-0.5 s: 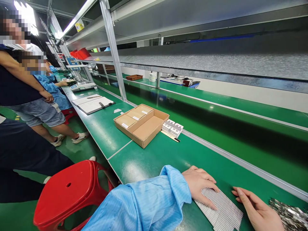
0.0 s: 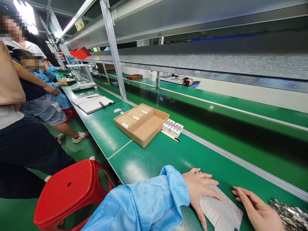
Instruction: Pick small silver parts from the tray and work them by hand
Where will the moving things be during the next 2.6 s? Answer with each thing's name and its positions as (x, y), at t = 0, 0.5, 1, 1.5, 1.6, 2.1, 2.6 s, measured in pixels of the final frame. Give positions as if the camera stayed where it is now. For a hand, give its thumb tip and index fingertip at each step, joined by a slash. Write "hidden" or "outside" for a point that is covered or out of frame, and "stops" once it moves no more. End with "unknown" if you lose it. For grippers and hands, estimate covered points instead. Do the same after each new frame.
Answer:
stack of ribbed silver sheets: (221, 209) (223, 212) (229, 221) outside outside outside outside
left hand: outside/(224, 199) outside/(224, 200) outside/(226, 212) outside outside outside outside
right hand: (237, 192)/(233, 189) (238, 193)/(234, 189) (238, 193)/(234, 189) (238, 189)/(233, 188) stops

